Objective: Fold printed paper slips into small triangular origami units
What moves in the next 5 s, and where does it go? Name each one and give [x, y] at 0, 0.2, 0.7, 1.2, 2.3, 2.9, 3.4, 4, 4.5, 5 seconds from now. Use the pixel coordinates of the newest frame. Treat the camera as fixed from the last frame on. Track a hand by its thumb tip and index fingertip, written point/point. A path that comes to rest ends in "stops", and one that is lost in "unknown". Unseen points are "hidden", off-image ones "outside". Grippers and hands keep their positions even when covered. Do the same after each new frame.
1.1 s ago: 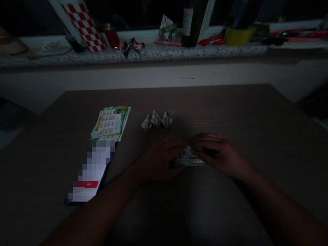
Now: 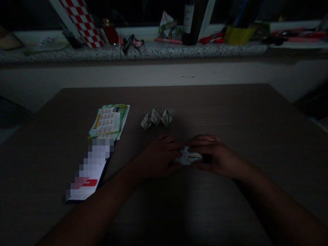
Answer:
printed paper slip: [188, 156] [187, 156] [189, 154] [184, 147] [188, 139] [185, 147] [186, 157] [184, 158] [181, 156] [181, 156]
left hand: [182, 166]/[185, 158] [186, 164]/[185, 154] [189, 159]/[186, 147] [183, 149]/[178, 154] [174, 141]/[175, 131] [181, 144]/[183, 146] [180, 153]/[186, 148] [183, 167]/[186, 154] [176, 161]/[179, 160] [178, 155]/[176, 156]
right hand: [195, 165]/[187, 154] [195, 166]/[187, 156] [191, 153]/[186, 145] [194, 152]/[190, 151] [204, 149]/[200, 148] [200, 145]/[200, 145] [201, 156]/[194, 157] [191, 165]/[184, 158] [190, 161]/[185, 159] [188, 158]/[182, 152]

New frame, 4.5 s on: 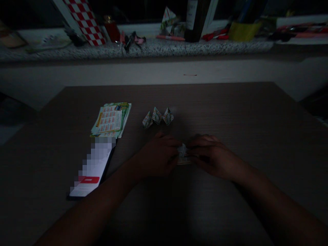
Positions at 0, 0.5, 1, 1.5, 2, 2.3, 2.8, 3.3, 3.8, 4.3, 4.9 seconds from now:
left hand: [178, 159]/[181, 159] [180, 153]/[177, 155] [180, 153]/[177, 153] [179, 152]/[177, 152] [189, 156]/[178, 151] [180, 155]/[172, 153] [181, 155]/[182, 152] [181, 154]/[182, 155] [172, 153]/[172, 145] [163, 151]/[166, 146] [179, 157]/[179, 153]
right hand: [192, 160]/[187, 158] [190, 157]/[183, 151] [188, 156]/[185, 156] [189, 155]/[187, 155] [193, 155]/[187, 156] [194, 154]/[187, 154] [188, 156]/[185, 153] [188, 154]/[187, 155] [188, 154]/[186, 156] [187, 155]/[184, 151] [187, 157]/[184, 153]

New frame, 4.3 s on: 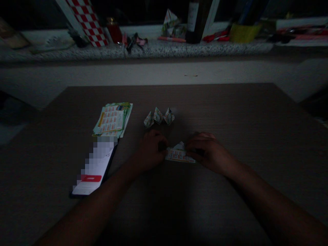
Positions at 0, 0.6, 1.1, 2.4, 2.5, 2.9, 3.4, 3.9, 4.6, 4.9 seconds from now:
printed paper slip: [180, 153] [182, 153] [183, 153] [181, 153] [181, 153] [183, 155] [187, 155] [192, 148] stops
left hand: [164, 151]/[167, 146] [180, 156]/[179, 153] [180, 155]/[179, 155] [172, 154]/[169, 147] [172, 154]/[169, 148] [176, 156]/[174, 148] [179, 155]/[178, 153] [179, 148]/[178, 147] [182, 148]/[183, 151] [182, 150]/[181, 160]
right hand: [188, 154]/[185, 151] [188, 157]/[184, 153] [188, 153]/[188, 154] [197, 149]/[191, 144] [193, 150]/[188, 144] [189, 155]/[187, 150] [188, 155]/[189, 147] [192, 151]/[196, 137] stops

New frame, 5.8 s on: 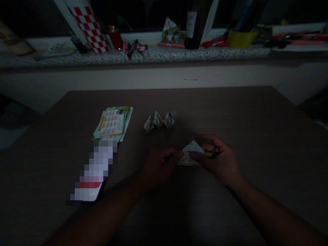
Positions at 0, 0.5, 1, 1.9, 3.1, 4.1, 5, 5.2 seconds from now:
printed paper slip: [192, 152] [185, 151] [183, 152] [185, 157] [188, 160] [189, 154] [188, 150] [187, 149]
left hand: [182, 154]/[183, 160] [181, 151]/[185, 158] [183, 152]/[186, 159] [186, 155]/[187, 166] [189, 159]/[193, 166] [182, 164]/[182, 159] [184, 155]/[183, 155] [183, 152]/[183, 153]
right hand: [191, 156]/[195, 140] [194, 154]/[198, 139] [196, 151]/[193, 145] [196, 153]/[204, 169] [198, 154]/[193, 152] [201, 162]/[193, 156] [196, 157]/[190, 153] [194, 153]/[188, 149]

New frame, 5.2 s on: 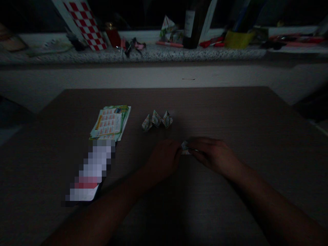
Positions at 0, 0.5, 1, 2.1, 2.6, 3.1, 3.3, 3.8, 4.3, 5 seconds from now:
printed paper slip: [185, 148] [185, 148] [187, 149] [191, 147] [189, 149] [187, 148] [187, 149] [183, 150] [181, 150] [175, 147]
left hand: [181, 151]/[181, 152] [180, 151]/[180, 152] [180, 151]/[180, 152] [189, 154]/[190, 154] [189, 158]/[189, 158] [187, 159]/[188, 159] [189, 161]/[190, 158] [193, 165]/[191, 155] [193, 165]/[189, 162] [189, 156]/[182, 161]
right hand: [192, 152]/[186, 148] [191, 151]/[185, 148] [187, 154]/[184, 141] [193, 145]/[202, 143] [194, 150]/[202, 147] [194, 159]/[197, 142] [194, 157]/[198, 142] [192, 155]/[195, 144] [193, 154]/[193, 144] [192, 157]/[192, 157]

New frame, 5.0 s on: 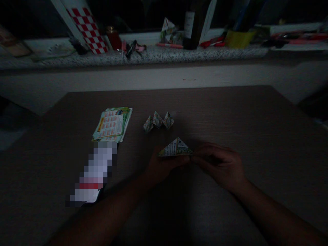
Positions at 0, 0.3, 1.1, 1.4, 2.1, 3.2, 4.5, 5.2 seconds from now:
printed paper slip: [177, 148] [188, 141] [189, 141] [190, 142] [181, 148] [182, 148] hidden [191, 152]
left hand: [190, 158]/[183, 163] [180, 154]/[170, 142] [179, 147]/[174, 151] [185, 152]/[176, 138] [187, 151]/[185, 154] [187, 153]/[186, 152] [192, 159]/[189, 162] [185, 156]/[184, 157]
right hand: [194, 159]/[193, 159] [205, 151]/[206, 153] [200, 146]/[207, 153] [200, 147]/[209, 152] [200, 154]/[197, 150] [210, 149]/[210, 169] [191, 152]/[202, 168] [201, 149]/[213, 162]

